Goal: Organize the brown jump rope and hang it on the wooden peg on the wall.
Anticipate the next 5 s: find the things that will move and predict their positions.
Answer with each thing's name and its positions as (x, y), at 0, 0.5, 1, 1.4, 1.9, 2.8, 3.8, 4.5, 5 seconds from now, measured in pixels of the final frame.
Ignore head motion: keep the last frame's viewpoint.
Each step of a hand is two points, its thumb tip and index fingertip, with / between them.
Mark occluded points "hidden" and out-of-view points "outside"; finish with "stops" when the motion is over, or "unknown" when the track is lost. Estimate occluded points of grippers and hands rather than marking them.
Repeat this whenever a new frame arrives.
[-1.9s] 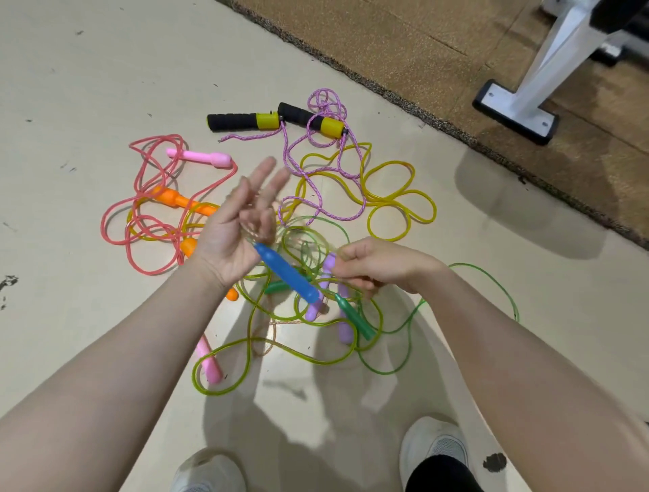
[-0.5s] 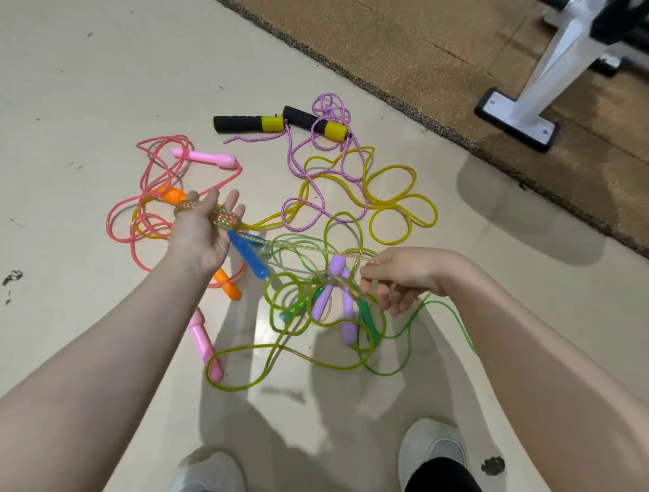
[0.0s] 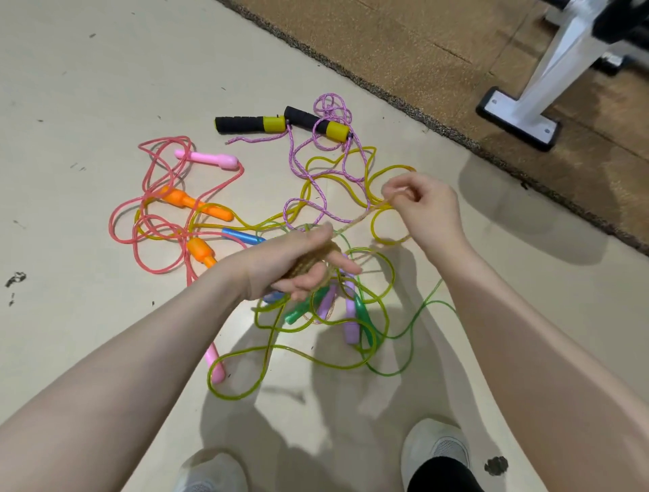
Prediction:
brown jump rope with blue handles: (309, 260) (258, 221) (313, 250) (269, 230) (311, 278) (324, 268) (323, 261) (336, 228) (311, 235)
left hand: (341, 220)/(362, 271) (256, 177)/(266, 175) (318, 193)/(363, 253) (269, 178)/(302, 168) (330, 236)/(357, 283) (327, 207)/(374, 271) (328, 188)/(328, 244) (328, 200)/(343, 202) (302, 209)/(309, 222)
right hand: (385, 186)/(382, 187) (365, 293)/(372, 301) (374, 162)/(368, 157) (351, 286)/(355, 288) (352, 193)/(353, 201) (332, 220)/(339, 220) (312, 225)/(317, 249) (344, 196)/(335, 217) (358, 276)/(343, 273)

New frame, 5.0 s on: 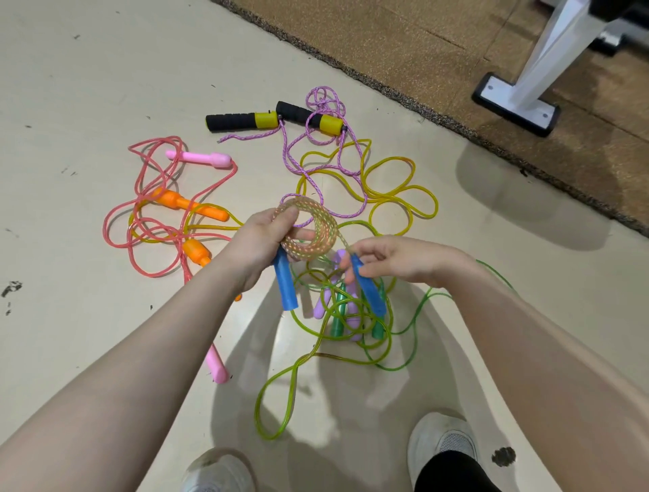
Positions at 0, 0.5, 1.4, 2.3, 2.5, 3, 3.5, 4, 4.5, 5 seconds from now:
brown jump rope with blue handles: (307, 231) (314, 263) (316, 243) (351, 252) (362, 251) (409, 117) hidden hidden hidden hidden
left hand: (297, 205)/(304, 218) (310, 236)/(315, 247) (318, 214)/(328, 220) (347, 225)/(359, 235) (361, 222)/(368, 231) (418, 77)/(404, 109) unknown
right hand: (357, 271)/(342, 269) (349, 196)/(348, 187) (317, 237)/(311, 210) (381, 233)/(368, 274) (382, 181)/(343, 216) (403, 140)/(393, 131) unknown

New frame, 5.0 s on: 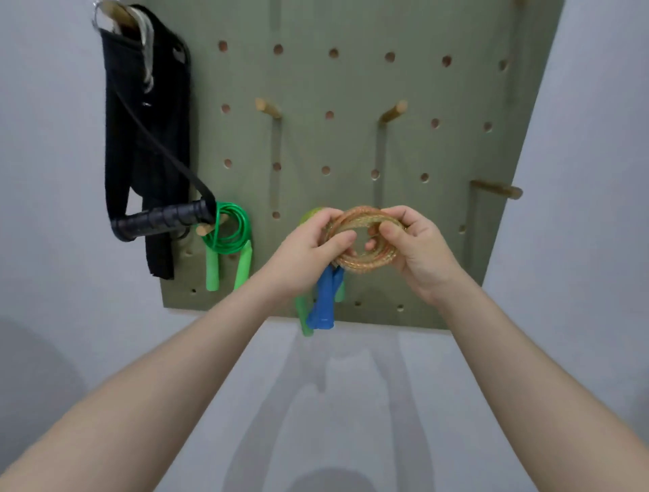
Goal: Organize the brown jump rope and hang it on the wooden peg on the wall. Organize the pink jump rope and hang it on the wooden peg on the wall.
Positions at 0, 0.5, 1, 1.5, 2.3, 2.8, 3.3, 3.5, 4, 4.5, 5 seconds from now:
brown jump rope with blue handles: (362, 240) (389, 118) (380, 135) (392, 138) hidden hidden hidden hidden hidden hidden hidden
left hand: (354, 231)/(358, 225) (376, 97)/(382, 100) (386, 131)/(355, 122) (326, 188)/(323, 173) unknown
right hand: (375, 224)/(375, 219) (411, 95)/(411, 93) (402, 116)/(407, 120) (382, 212)/(372, 210) unknown

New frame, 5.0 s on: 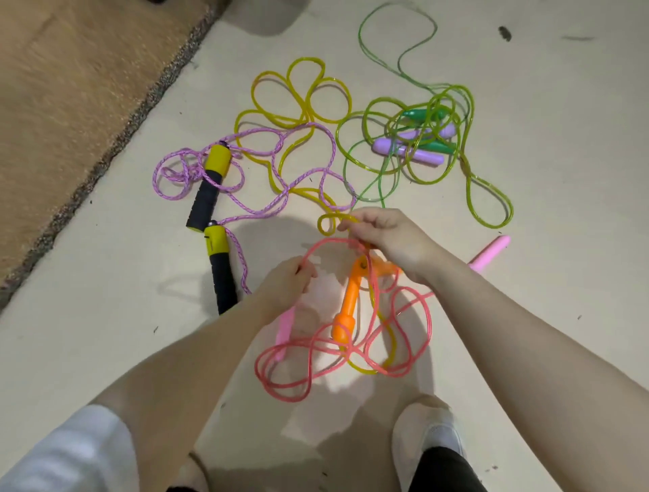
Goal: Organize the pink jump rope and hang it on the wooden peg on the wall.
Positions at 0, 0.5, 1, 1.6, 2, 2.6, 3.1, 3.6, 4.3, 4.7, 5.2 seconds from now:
pink jump rope with pink handles: (335, 340) (329, 311) (323, 300) (309, 287) (298, 294) (313, 281) (283, 265) (279, 267) (276, 249) (288, 246) (247, 242)
yellow jump rope with orange handles: (337, 218) (299, 190) (282, 199) stops
left hand: (308, 269)/(313, 279) (287, 250)/(302, 257) (226, 194)/(247, 201) (238, 203)/(274, 152) (233, 225)/(217, 140) (256, 265)/(305, 217) (227, 188)/(274, 144) (262, 189)/(240, 148) (244, 185)/(222, 158) (272, 198)/(320, 244) (227, 201)/(205, 168)
right hand: (347, 227)/(338, 229) (315, 250)/(286, 200) (334, 180)/(345, 219) (328, 190)/(330, 219) (281, 333)/(269, 311) (282, 190)/(295, 195) (295, 261)/(317, 265) (251, 286)/(272, 295) (279, 308)/(268, 302) (267, 201)/(289, 210) (270, 324)/(246, 314)

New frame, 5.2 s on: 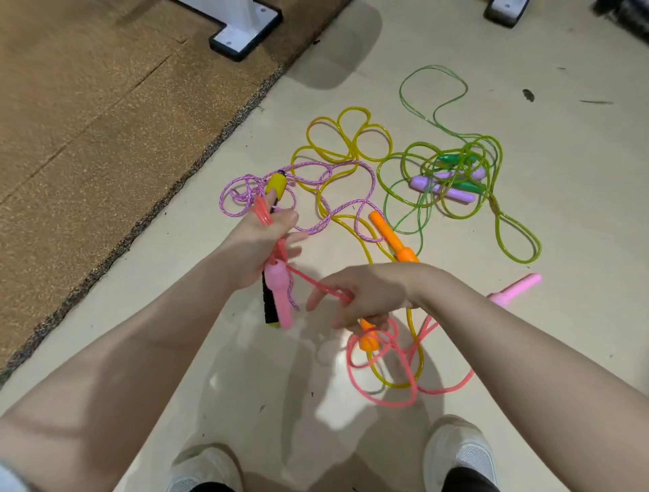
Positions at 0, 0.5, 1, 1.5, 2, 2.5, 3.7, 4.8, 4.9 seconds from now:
pink jump rope with pink handles: (289, 259) (324, 258) (275, 247) (322, 244) (251, 238) (317, 220) (284, 247) (307, 254) (317, 264)
left hand: (298, 216)/(278, 188) (342, 236)/(383, 243) (291, 211)/(290, 213) (333, 186)/(388, 232) (276, 222)/(277, 218) (361, 226)/(374, 192) (316, 229)/(314, 249) (326, 201)/(317, 266) (334, 206)/(319, 273)
right hand: (332, 321)/(309, 312) (331, 241)/(324, 249) (316, 293)/(321, 301) (337, 220)/(342, 236) (312, 265)/(316, 270) (324, 263)/(317, 283) (333, 247)/(335, 255) (308, 254)/(297, 212) (311, 267)/(298, 242)

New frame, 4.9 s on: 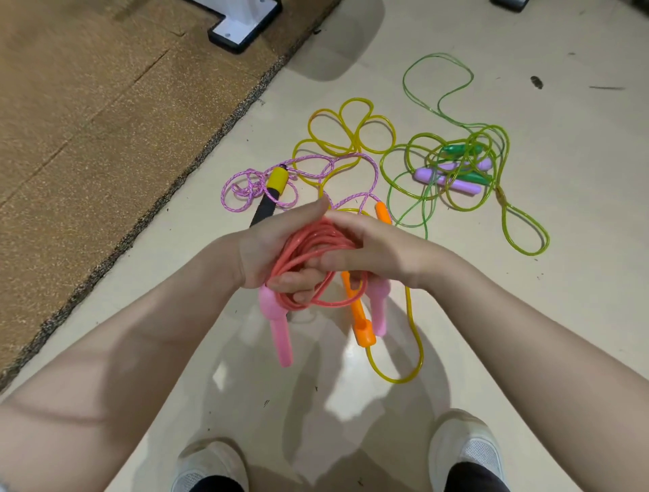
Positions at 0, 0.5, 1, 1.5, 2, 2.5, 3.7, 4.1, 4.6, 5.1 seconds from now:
pink jump rope with pink handles: (317, 259) (344, 229) (321, 231) (332, 249) (316, 243) (327, 242) (330, 254) (336, 246) (355, 237) (358, 239)
left hand: (333, 199)/(319, 268) (334, 196)/(342, 232) (317, 217)/(305, 229) (336, 226)/(333, 245) (324, 231)/(315, 251) (333, 219)/(317, 236) (326, 228)/(323, 241) (345, 250)/(349, 243) (361, 238)/(371, 216) (346, 236)/(373, 228)
right hand: (312, 262)/(299, 236) (347, 195)/(356, 220) (380, 257)/(369, 248) (365, 149)/(354, 159) (374, 194)/(373, 193) (368, 167)/(361, 177) (335, 265)/(320, 232) (329, 245)/(324, 232) (392, 177)/(346, 197) (370, 218)/(363, 216)

